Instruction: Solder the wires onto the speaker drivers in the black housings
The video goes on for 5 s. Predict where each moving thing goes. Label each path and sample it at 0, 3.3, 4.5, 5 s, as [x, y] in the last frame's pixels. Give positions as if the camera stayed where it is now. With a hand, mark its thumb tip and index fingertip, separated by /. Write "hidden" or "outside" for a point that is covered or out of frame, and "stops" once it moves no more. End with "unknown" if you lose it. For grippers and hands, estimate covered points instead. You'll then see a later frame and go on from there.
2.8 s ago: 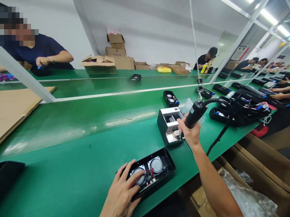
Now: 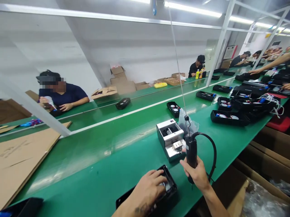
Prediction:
black electric screwdriver: [192, 153] [176, 147] stops
black speaker housing with two drivers: [149, 194] [149, 202] [150, 205] [153, 200]
left hand: [167, 189]/[164, 190] outside outside outside

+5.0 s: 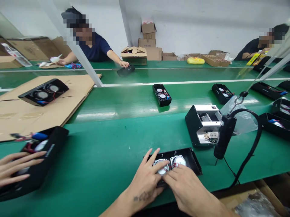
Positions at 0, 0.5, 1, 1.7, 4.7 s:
black speaker housing with two drivers: [172, 167] [169, 157] [170, 156] [171, 157] [174, 164]
left hand: [165, 185]/[163, 179] [163, 173]/[154, 164] [164, 173]/[151, 162] [165, 176]/[157, 170] [169, 177]/[171, 175]
right hand: [172, 187]/[164, 182] [166, 170]/[162, 159] [165, 168]/[162, 161] [166, 171]/[160, 164] unknown

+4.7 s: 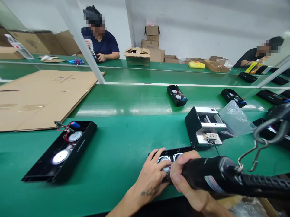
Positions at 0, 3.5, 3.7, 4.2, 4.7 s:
black electric screwdriver: hidden [229, 128] [272, 135] [244, 119] [250, 134]
black speaker housing with two drivers: [172, 163] [163, 164] stops

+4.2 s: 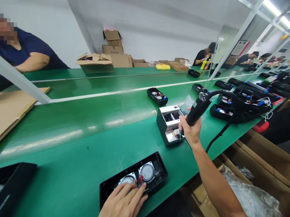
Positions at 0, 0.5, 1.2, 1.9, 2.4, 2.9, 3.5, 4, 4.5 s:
black electric screwdriver: [196, 112] [199, 125] [207, 157] [198, 184] [199, 183] [199, 184] [198, 186] [196, 189] [193, 174]
black speaker housing with two drivers: [134, 182] [133, 182] [133, 185] [131, 188] [131, 188] [131, 188] [131, 188] [131, 188] [134, 186]
left hand: [142, 195]/[145, 186] [141, 195]/[146, 186] [144, 197]/[145, 188] outside/[154, 214] outside/[155, 212] outside/[152, 214] outside/[153, 213] outside/[154, 215] [143, 192]/[143, 189]

